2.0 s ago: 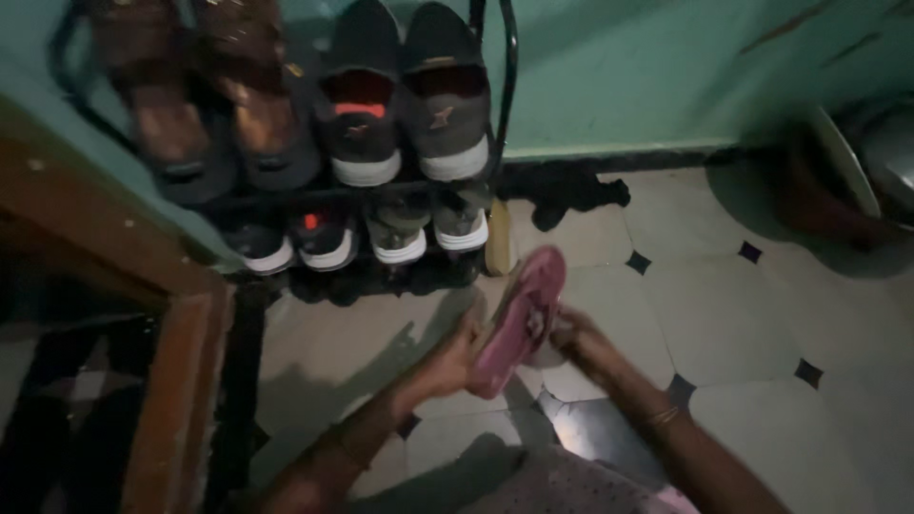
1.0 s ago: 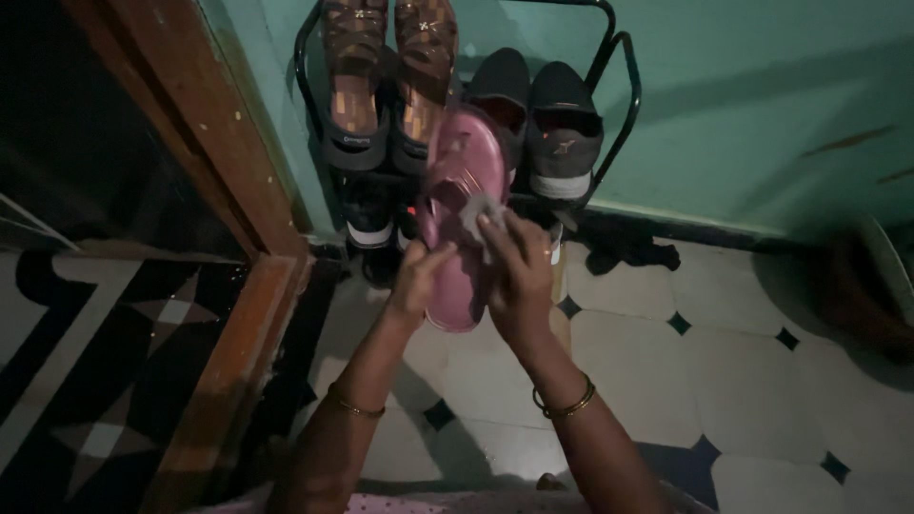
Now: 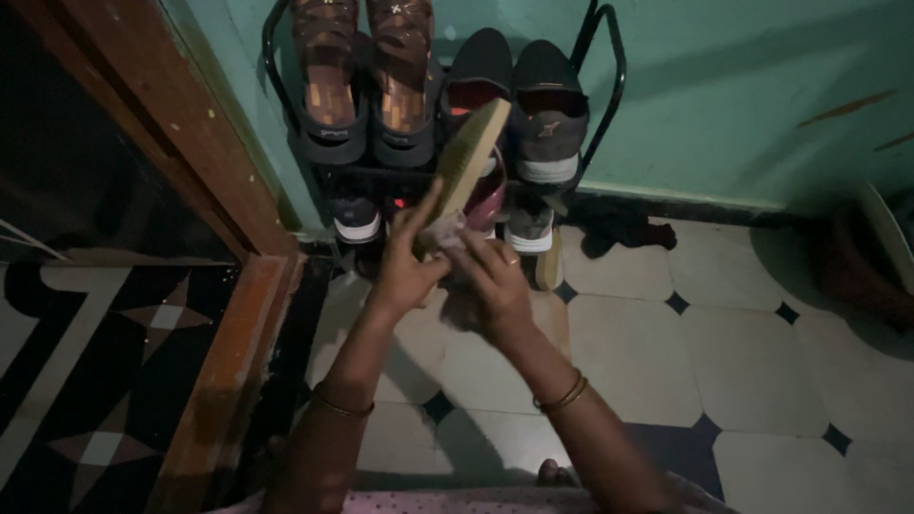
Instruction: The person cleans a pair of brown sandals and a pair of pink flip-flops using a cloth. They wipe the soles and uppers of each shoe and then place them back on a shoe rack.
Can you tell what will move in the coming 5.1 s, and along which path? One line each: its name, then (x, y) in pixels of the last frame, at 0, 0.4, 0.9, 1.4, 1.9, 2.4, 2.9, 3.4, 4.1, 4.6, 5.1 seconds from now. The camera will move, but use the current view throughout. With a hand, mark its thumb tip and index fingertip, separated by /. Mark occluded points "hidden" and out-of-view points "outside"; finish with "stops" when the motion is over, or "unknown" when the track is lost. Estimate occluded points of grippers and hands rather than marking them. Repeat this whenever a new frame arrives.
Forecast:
pink flip-flop with yellow sole: (468, 174) (478, 216) (484, 239) (482, 249) (479, 258) (488, 261) (488, 238) (473, 220) (413, 180) (448, 185) (496, 234)
grey cleaning cloth: (451, 257) (522, 204) (541, 225) (518, 206) (533, 209) (560, 234) (534, 256) (508, 261) (462, 306) (455, 238) (518, 241)
left hand: (448, 258)/(440, 181) (470, 267)/(458, 198) (471, 296)/(469, 231) (471, 294)/(465, 232) (468, 298)/(471, 236) (462, 288)/(478, 259) (451, 255)/(484, 250) (431, 239)/(462, 236) (387, 204)/(416, 189) (418, 225)/(448, 220) (458, 272)/(475, 254)
right hand: (465, 276)/(452, 243) (534, 234)/(532, 193) (547, 222)/(548, 191) (524, 229)/(523, 198) (554, 214)/(550, 182) (575, 207)/(576, 190) (541, 223)/(535, 233) (523, 242)/(513, 252) (465, 296)/(464, 293) (423, 294)/(453, 244) (474, 244)/(504, 204)

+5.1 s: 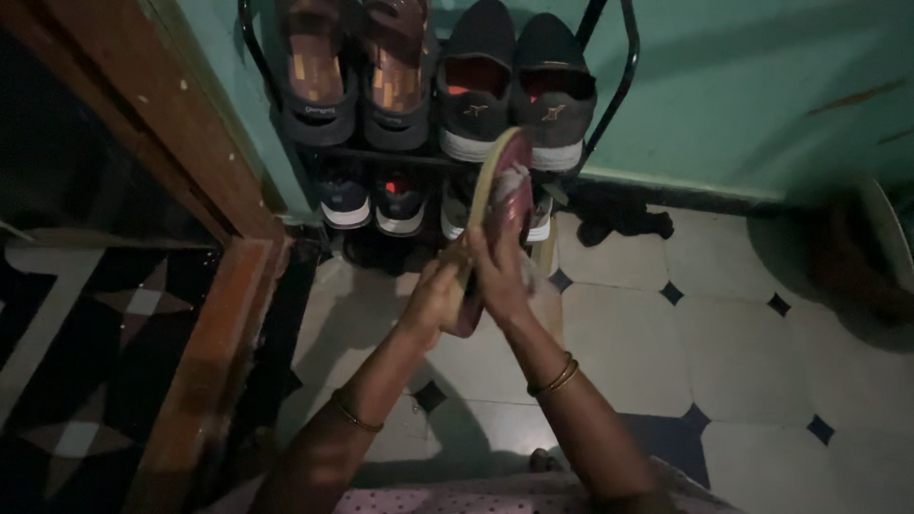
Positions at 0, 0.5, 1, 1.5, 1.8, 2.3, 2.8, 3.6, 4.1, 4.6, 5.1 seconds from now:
pink flip-flop with yellow sole: (493, 221) (415, 151) (420, 163) (402, 175) (391, 174) (445, 190) (490, 242) (485, 245) (474, 253) (467, 241) (477, 249)
grey cleaning cloth: (517, 228) (415, 276) (445, 277) (459, 265) (492, 261) (463, 247) (553, 214) (556, 219) (491, 244) (510, 225) (534, 229)
left hand: (454, 260)/(471, 241) (383, 187)/(408, 182) (424, 222)/(426, 203) (425, 215)/(425, 200) (400, 202)/(390, 190) (427, 212)/(421, 198) (462, 248)/(458, 231) (474, 273)/(457, 217) (463, 276)/(448, 233) (451, 262)/(437, 221) (466, 266)/(445, 231)
right hand: (471, 232)/(502, 190) (400, 334)/(414, 289) (457, 276)/(463, 257) (483, 261)/(487, 239) (504, 232)/(524, 223) (461, 273)/(454, 251) (561, 188)/(566, 162) (567, 191)/(574, 178) (494, 245)/(497, 204) (500, 246)/(508, 206) (551, 209)/(558, 188)

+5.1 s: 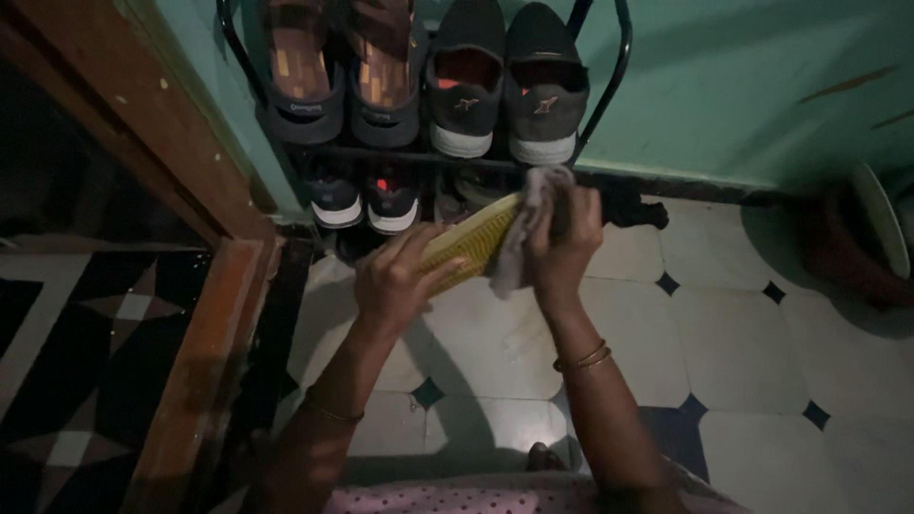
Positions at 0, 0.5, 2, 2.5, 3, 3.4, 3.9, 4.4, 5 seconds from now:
pink flip-flop with yellow sole: (471, 243) (470, 217) (411, 175) (418, 186) (472, 216) (409, 182) (464, 249) (460, 222) (445, 156)
grey cleaning cloth: (528, 221) (454, 219) (443, 275) (430, 239) (476, 199) (418, 297) (522, 228) (503, 253) (493, 307)
left hand: (460, 260)/(438, 225) (428, 250)/(412, 220) (384, 208)/(419, 205) (392, 220)/(430, 212) (463, 260)/(472, 233) (381, 211)/(416, 199) (428, 243)/(476, 264) (425, 228)/(455, 225) (417, 192)/(452, 176)
right hand: (545, 201)/(553, 179) (450, 257)/(445, 231) (436, 300)/(450, 284) (408, 305)/(432, 249) (423, 279)/(470, 223) (415, 326)/(424, 308) (517, 229)/(524, 219) (508, 227)/(509, 228) (492, 256)/(480, 259)

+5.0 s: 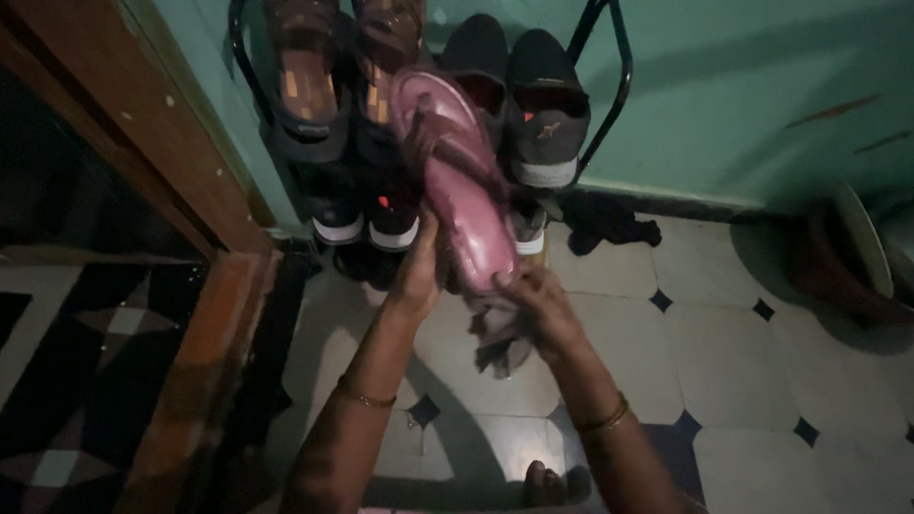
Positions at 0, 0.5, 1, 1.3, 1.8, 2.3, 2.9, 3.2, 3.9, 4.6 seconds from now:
pink flip-flop with yellow sole: (457, 183) (571, 51) (563, 77) stops
pink flip-flop with yellow sole: (539, 264) (539, 264) (539, 264) (539, 264) (539, 264) (539, 264) (542, 267) (552, 276) (566, 217) (492, 227)
grey cleaning cloth: (498, 328) (562, 184) (561, 185) (568, 193) (580, 285) (523, 317) (524, 325) (518, 337) (494, 343) (515, 217)
left hand: (425, 214)/(457, 199) (462, 235)/(493, 232) (473, 240)/(491, 231) (476, 244)/(492, 234) (473, 253)/(488, 246) (467, 287)/(474, 287) (468, 272)/(475, 275) (485, 266)/(489, 265) (488, 249)/(514, 241) (438, 268)/(468, 264)
right hand: (499, 278)/(486, 280) (586, 111)/(567, 118) (584, 104)/(569, 112) (591, 104)/(577, 133) (610, 249)/(592, 248) (543, 286)/(538, 291) (531, 299)/(553, 302) (538, 300)/(535, 309) (512, 279)/(494, 272) (471, 278)/(468, 228)

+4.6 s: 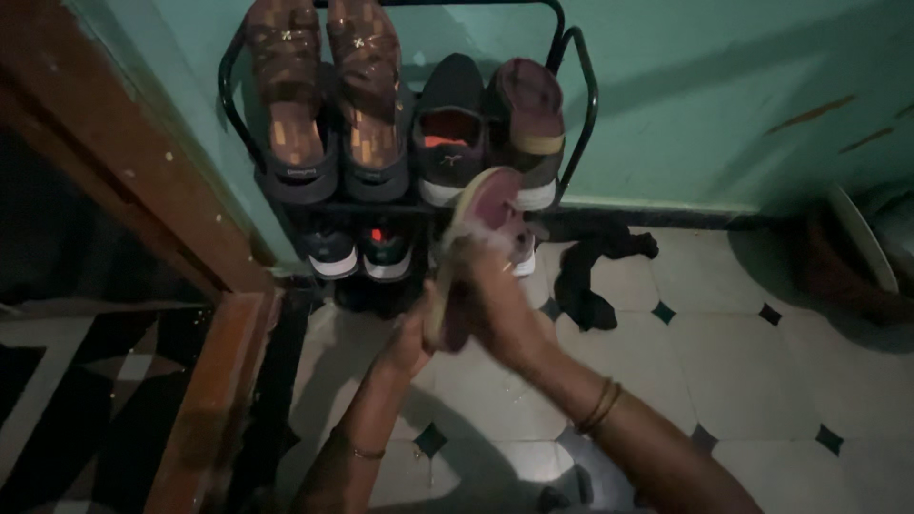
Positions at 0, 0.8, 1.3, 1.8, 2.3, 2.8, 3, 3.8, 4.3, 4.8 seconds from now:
pink flip-flop with yellow sole: (474, 250) (479, 248) (485, 246) (469, 251) (485, 280) (483, 227) (500, 240) (499, 238) (489, 246) (514, 269)
grey cleaning cloth: (493, 240) (501, 253) (465, 298) (516, 259) (545, 220) (473, 311) (502, 270) (505, 269) (481, 318) (541, 227)
left hand: (427, 292)/(458, 286) (426, 280)/(464, 275) (427, 290)/(458, 279) (416, 272)/(460, 270) (438, 281)/(486, 291) (425, 265)/(466, 258) (454, 301)/(467, 266) (452, 284)/(484, 270) (446, 288)/(476, 278) (464, 300)/(495, 297)
right hand: (455, 302)/(447, 254) (509, 279)/(503, 260) (467, 321)/(457, 304) (518, 269)/(525, 252) (557, 238)/(546, 214) (466, 345)/(466, 311) (450, 335)/(489, 266) (439, 348)/(485, 273) (431, 363)/(477, 296) (479, 291)/(504, 251)

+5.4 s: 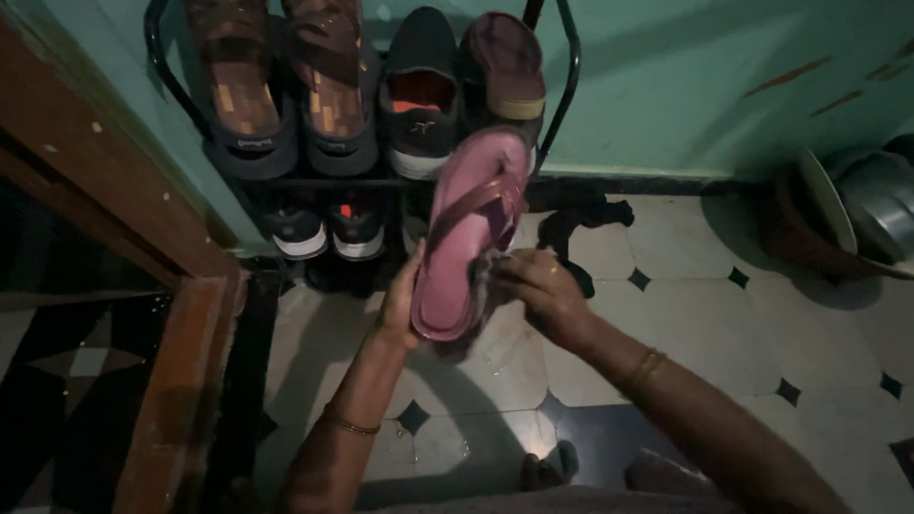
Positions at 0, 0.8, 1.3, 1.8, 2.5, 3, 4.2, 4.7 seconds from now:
pink flip-flop with yellow sole: (468, 233) (480, 269) (485, 286) (471, 271) (468, 289) (464, 295) (447, 227) (407, 149)
grey cleaning cloth: (478, 293) (537, 263) (545, 237) (525, 264) (494, 226) (528, 224) (502, 249) (478, 326)
left hand: (418, 243)/(461, 242) (432, 271)/(466, 270) (449, 288)/(474, 310) (423, 275)/(461, 277) (451, 293)/(464, 290) (447, 296)/(460, 310) (394, 251)/(434, 236) (375, 204)/(412, 188)
right hand: (509, 291)/(499, 284) (559, 196)/(567, 197) (541, 208)/(554, 210) (524, 236)/(529, 241) (511, 244)/(514, 222) (498, 255)/(500, 245) (481, 259)/(480, 243) (436, 255)/(434, 242)

